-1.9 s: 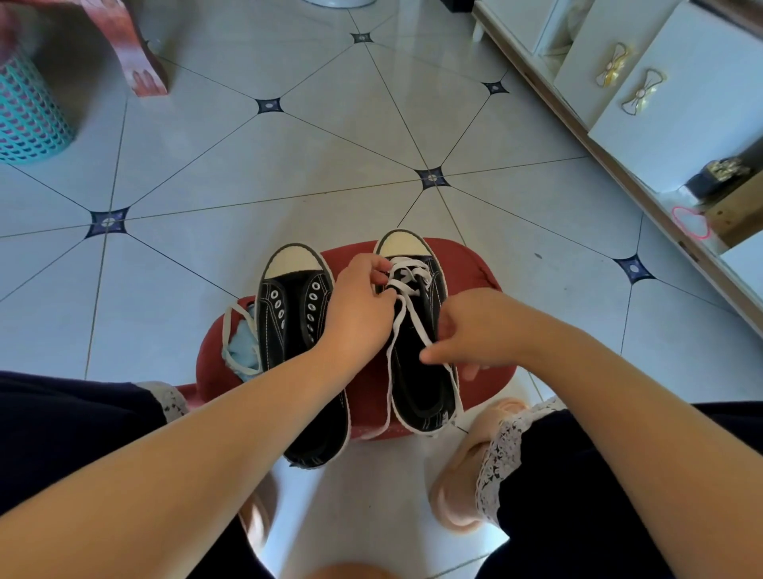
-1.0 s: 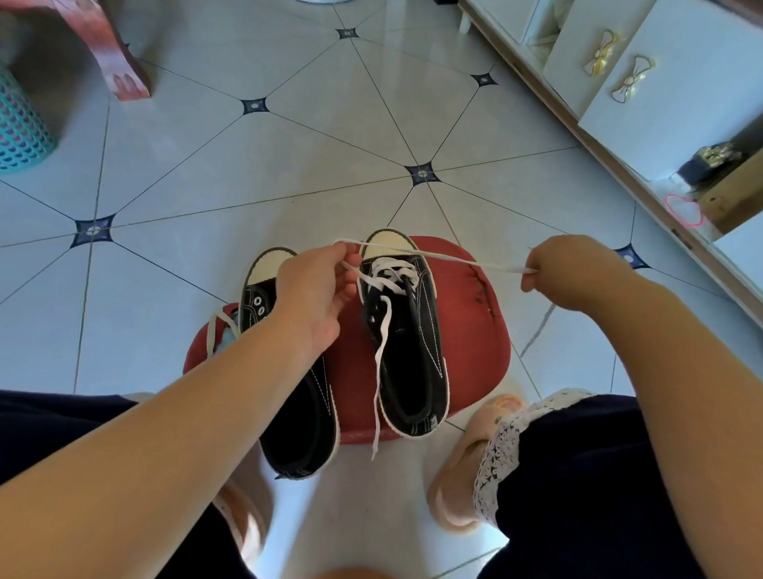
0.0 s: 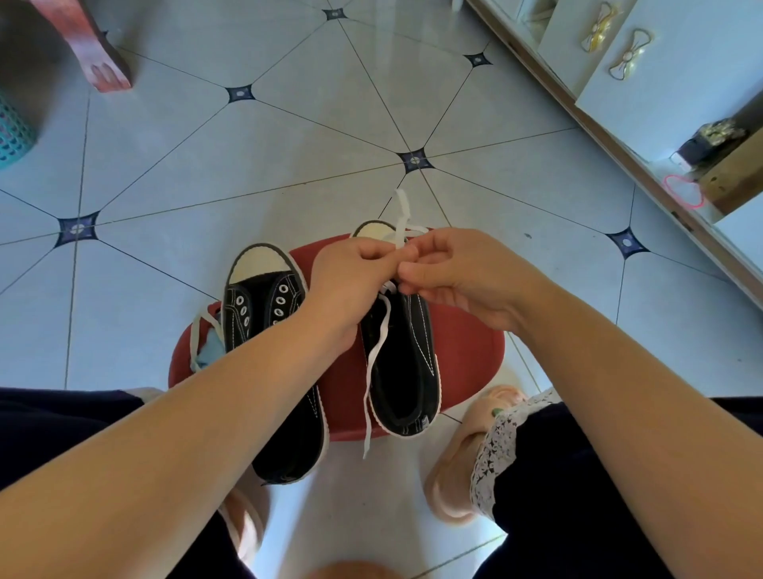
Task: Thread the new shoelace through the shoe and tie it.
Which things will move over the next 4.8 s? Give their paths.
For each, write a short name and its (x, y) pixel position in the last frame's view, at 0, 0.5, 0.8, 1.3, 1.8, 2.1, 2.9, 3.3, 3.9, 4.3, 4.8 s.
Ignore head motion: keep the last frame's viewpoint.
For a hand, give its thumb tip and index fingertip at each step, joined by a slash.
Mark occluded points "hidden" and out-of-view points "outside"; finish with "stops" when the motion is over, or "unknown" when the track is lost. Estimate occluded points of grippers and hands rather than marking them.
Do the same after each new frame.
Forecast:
white shoelace: (391, 282) (390, 285) (403, 267) (399, 266) (398, 260) (394, 267) (383, 270) (382, 273) (381, 274) (368, 274) (371, 282)
left hand: (416, 244)/(416, 259) (418, 245)/(423, 256) (401, 261)/(406, 263) (395, 284)/(399, 277) (402, 284)/(400, 283) (367, 237)/(372, 247) (387, 216)/(387, 236) (335, 155)/(342, 161) (316, 232)/(312, 266) (316, 276)/(324, 257) (362, 291)/(363, 290)
right hand: (394, 274)/(393, 260) (395, 280)/(396, 256) (412, 272)/(414, 262) (410, 275)/(415, 269) (399, 277)/(404, 278) (399, 286)/(404, 268) (401, 284)/(412, 260) (407, 284)/(413, 256) (409, 280)/(412, 253) (365, 276)/(378, 279) (384, 305)/(376, 278)

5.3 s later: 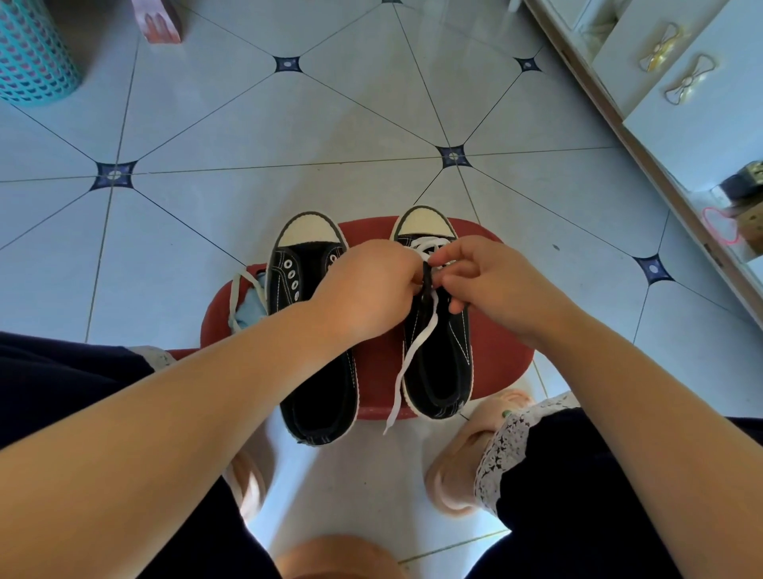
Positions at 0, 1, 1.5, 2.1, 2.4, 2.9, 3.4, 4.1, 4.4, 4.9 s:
white shoelace: (427, 255) (436, 271) (432, 264) (428, 259) (433, 268) (443, 260) (448, 265) (444, 264) (441, 262) (451, 262)
left hand: (413, 273)/(418, 279) (412, 285)/(414, 241) (412, 285)/(416, 239) (398, 280)/(421, 296) (402, 281)/(423, 300) (438, 294)/(445, 304) (453, 295)/(449, 289) (445, 284)/(449, 269) (448, 287)/(448, 278) (425, 261)/(435, 264)
right hand: (439, 276)/(427, 260) (548, 190)/(544, 157) (440, 238)/(443, 246) (427, 308)/(420, 291) (442, 252)/(439, 253) (536, 187)/(524, 168) (479, 275)/(471, 236) (466, 294)/(452, 251) (451, 291)/(441, 248) (469, 243)/(460, 239)

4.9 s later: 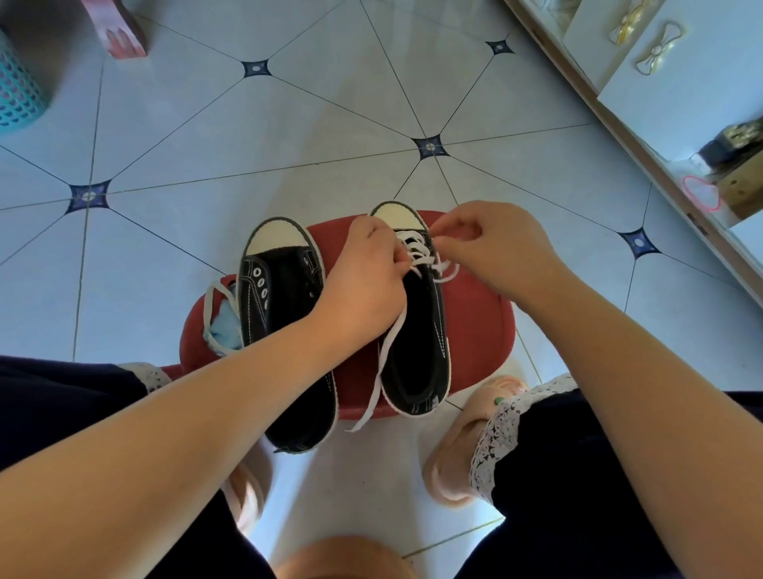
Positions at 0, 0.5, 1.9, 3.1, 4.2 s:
white shoelace: (418, 255) (409, 253) (398, 278) (408, 268) (391, 256)
left hand: (393, 257)/(403, 258) (386, 274)/(396, 256) (397, 301)/(412, 315) (403, 231)/(414, 224) (385, 277)/(388, 291)
right hand: (434, 235)/(425, 231) (433, 205)/(437, 209) (398, 249)/(390, 241) (371, 203)/(338, 206) (393, 289)/(389, 272)

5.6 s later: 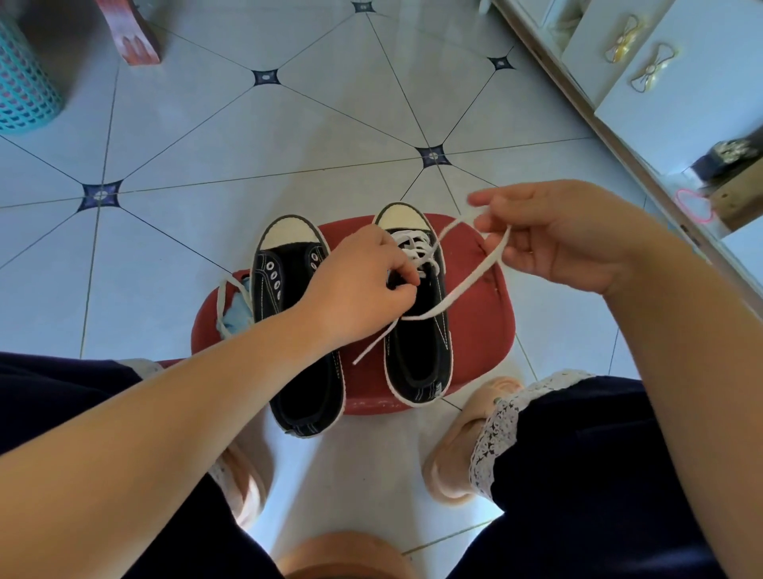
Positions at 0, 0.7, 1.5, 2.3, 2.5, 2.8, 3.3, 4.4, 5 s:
white shoelace: (421, 257) (427, 258) (424, 255) (421, 249) (419, 247) (417, 248) (409, 248) (410, 270) (410, 270)
left hand: (410, 280)/(418, 280) (425, 284)/(428, 271) (431, 285)/(427, 270) (428, 281)/(424, 272) (412, 271)/(413, 272) (393, 258)/(405, 260) (393, 113)/(401, 110) (389, 235)/(396, 234) (399, 238)/(403, 235)
right hand: (483, 204)/(460, 201) (465, 280)/(458, 267) (444, 293)/(446, 290) (431, 280)/(432, 282) (425, 281)/(426, 270) (417, 293)/(407, 258) (422, 289)/(418, 264) (413, 245)/(413, 244) (421, 250)/(413, 241)

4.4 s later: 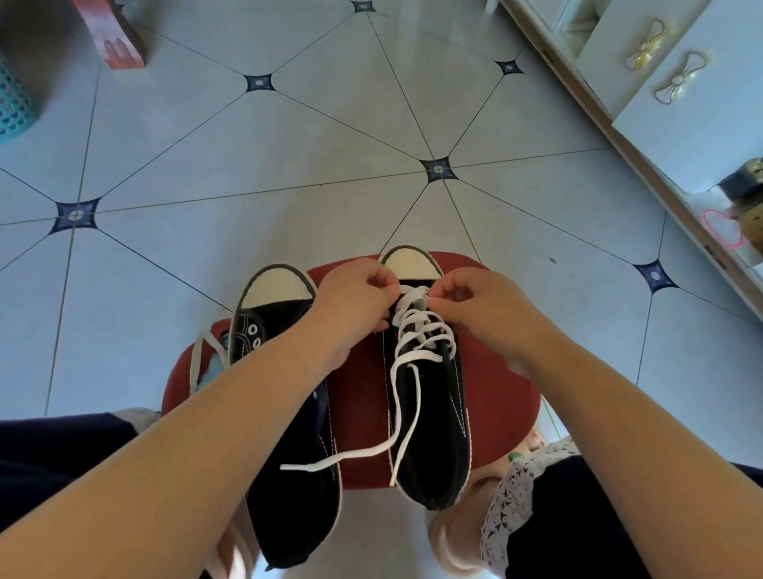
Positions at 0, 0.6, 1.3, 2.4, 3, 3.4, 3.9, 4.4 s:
left hand: (394, 287)/(403, 288) (406, 292)/(411, 292) (397, 289)/(399, 292) (376, 284)/(382, 292) (406, 304)/(406, 311) (398, 303)/(398, 313) (402, 309)/(402, 305) (382, 310)/(387, 318)
right hand: (422, 301)/(423, 299) (432, 306)/(422, 295) (437, 295)/(432, 302) (455, 282)/(446, 300) (428, 315)/(428, 323) (428, 314)/(428, 319) (429, 314)/(434, 319) (451, 314)/(454, 309)

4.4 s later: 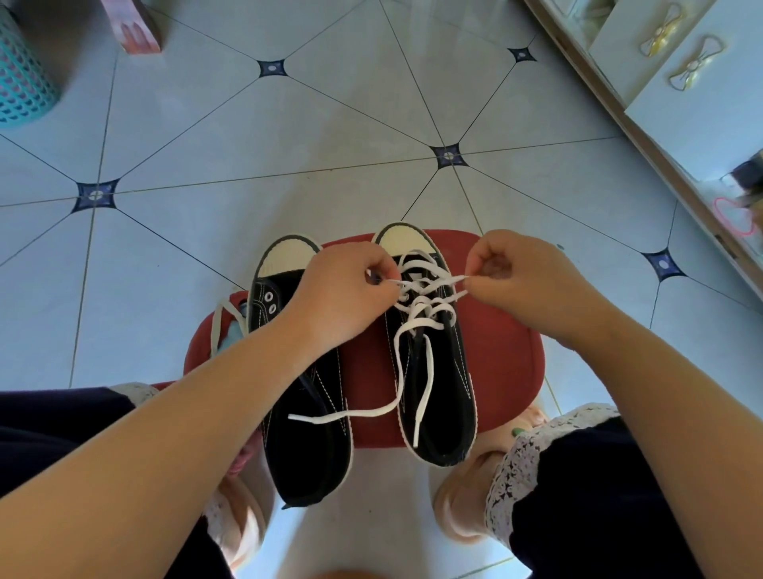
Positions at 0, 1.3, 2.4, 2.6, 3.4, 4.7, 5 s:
left hand: (395, 278)/(400, 285) (393, 279)/(390, 289) (371, 284)/(390, 278) (411, 279)/(398, 292) (381, 270)/(387, 289) (401, 291)/(406, 300) (420, 286)/(409, 300)
right hand: (462, 282)/(464, 278) (450, 277)/(455, 279) (461, 272)/(446, 272) (433, 276)/(435, 285) (456, 278)/(457, 285) (446, 289)/(440, 298) (422, 287)/(429, 300)

